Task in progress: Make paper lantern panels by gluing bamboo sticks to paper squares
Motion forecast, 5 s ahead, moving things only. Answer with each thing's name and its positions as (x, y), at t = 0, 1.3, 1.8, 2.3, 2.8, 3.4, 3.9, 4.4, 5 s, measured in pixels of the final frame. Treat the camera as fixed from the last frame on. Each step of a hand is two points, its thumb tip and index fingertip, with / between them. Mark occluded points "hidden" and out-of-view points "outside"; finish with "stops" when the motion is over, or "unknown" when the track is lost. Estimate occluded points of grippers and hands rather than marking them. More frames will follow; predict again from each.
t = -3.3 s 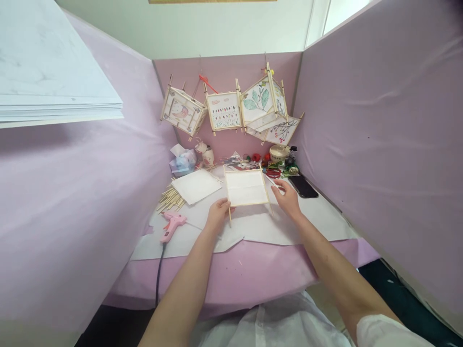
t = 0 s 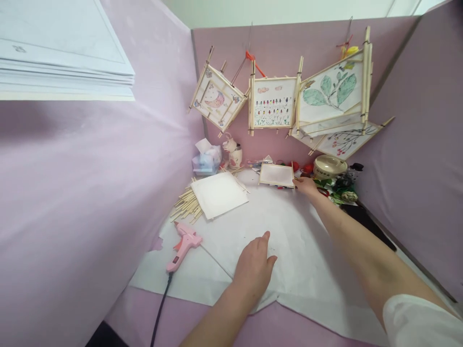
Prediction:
white paper square with bamboo sticks: (219, 194) (249, 191) (293, 244) (293, 244) (293, 244) (288, 251) (291, 253) (289, 227) (289, 224)
left hand: (272, 258)/(270, 234) (278, 264)/(280, 249) (269, 246)/(272, 243) (266, 246)/(266, 234) (267, 247)/(265, 236) (269, 261)/(272, 245) (264, 246)/(263, 242) (269, 253)/(269, 240) (199, 247)/(185, 236)

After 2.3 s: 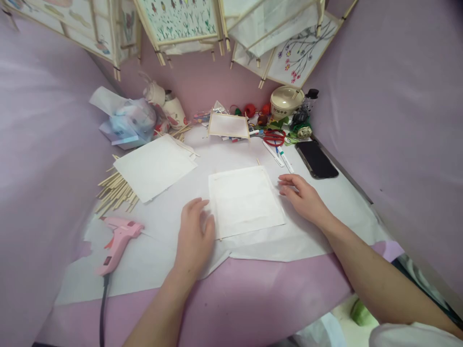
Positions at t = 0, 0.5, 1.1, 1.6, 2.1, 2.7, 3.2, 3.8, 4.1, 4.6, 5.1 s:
white paper square with bamboo sticks: (245, 200) (245, 200) (241, 209) (244, 210) (241, 185) (241, 181) stops
pink hot glue gun: (121, 234) (121, 234) (121, 234) (121, 234) (121, 234) (124, 232) (176, 222) (242, 208) (244, 210) (249, 207) (249, 207)
left hand: (210, 216)/(210, 203) (211, 217)/(211, 205) (218, 228)/(221, 210) (209, 216)/(210, 211) (217, 220)/(220, 205) (134, 241)/(113, 235) unknown
right hand: (284, 187)/(279, 180) (280, 190)/(278, 183) (271, 181)/(267, 176) (273, 198)/(268, 183) (269, 205)/(261, 188) (269, 206)/(263, 192) (275, 191)/(265, 186) stops

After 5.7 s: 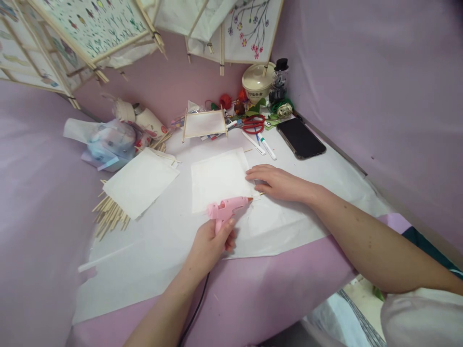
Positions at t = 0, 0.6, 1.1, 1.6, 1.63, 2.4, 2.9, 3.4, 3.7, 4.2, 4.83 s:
pink hot glue gun: (223, 210) (219, 212) (206, 217) (200, 219) (199, 220) (181, 224) (176, 224) (167, 226) (158, 228) (156, 231) (144, 233)
left hand: (235, 217)/(234, 236) (232, 219)/(230, 238) (220, 223)/(219, 244) (214, 225)/(214, 246) (213, 226)/(213, 246) (198, 231)/(200, 251) (196, 233)/(197, 255) (187, 235)/(191, 252) (181, 235)/(184, 254) (180, 236)/(181, 258) (172, 237)/(173, 260)

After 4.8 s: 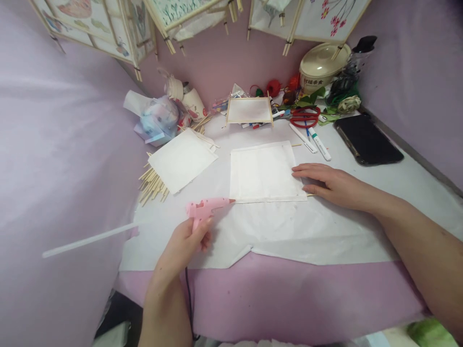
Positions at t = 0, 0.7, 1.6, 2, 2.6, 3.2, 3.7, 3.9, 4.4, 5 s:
white paper square with bamboo sticks: (265, 173) (265, 173) (265, 173) (265, 173) (265, 173) (267, 171) (256, 179) (252, 182) (247, 185) (244, 185)
pink hot glue gun: (203, 209) (202, 209) (185, 203) (162, 219) (161, 220) (156, 223) stops
left hand: (213, 217)/(210, 239) (211, 217)/(209, 236) (195, 211)/(204, 216) (170, 232)/(176, 233) (172, 221)/(159, 210) (241, 166)/(234, 160) unknown
right hand: (304, 187)/(290, 175) (304, 188)/(290, 175) (304, 188)/(290, 175) (304, 189)/(291, 176) (304, 189)/(290, 177) (307, 176)/(294, 165) (308, 186)/(298, 170) (273, 242)/(259, 228) (264, 238)/(255, 212) (264, 237)/(255, 211)

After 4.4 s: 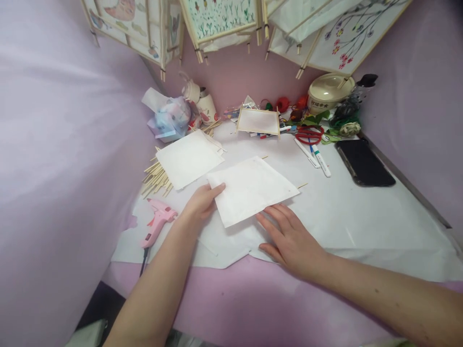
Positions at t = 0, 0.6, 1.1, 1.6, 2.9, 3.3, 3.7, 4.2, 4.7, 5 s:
left hand: (227, 186)/(230, 185) (229, 189)/(229, 187) (229, 193)/(225, 199) (230, 195)/(222, 202) (227, 205)/(231, 197) stops
right hand: (263, 242)/(257, 216) (263, 241)/(257, 215) (261, 240)/(257, 216) (262, 226)/(259, 217) (258, 252)/(256, 225) (251, 256)/(249, 230) (247, 257)/(244, 225) (240, 257)/(238, 227) (239, 262)/(235, 230) (264, 249)/(264, 217)

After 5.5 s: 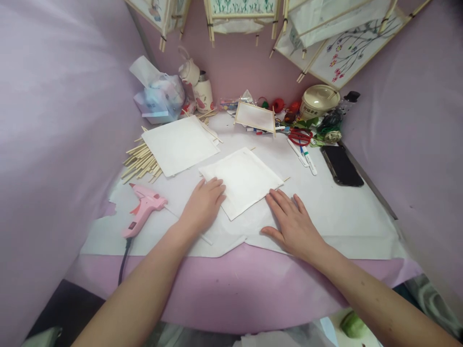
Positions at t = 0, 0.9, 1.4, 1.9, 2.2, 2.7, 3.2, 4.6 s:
right hand: (262, 226)/(265, 195) (277, 212)/(276, 190) (276, 207)/(276, 184) (283, 198)/(283, 179) (277, 200)/(277, 183) (276, 202)/(273, 186) (260, 219)/(257, 199) (247, 237)/(244, 210)

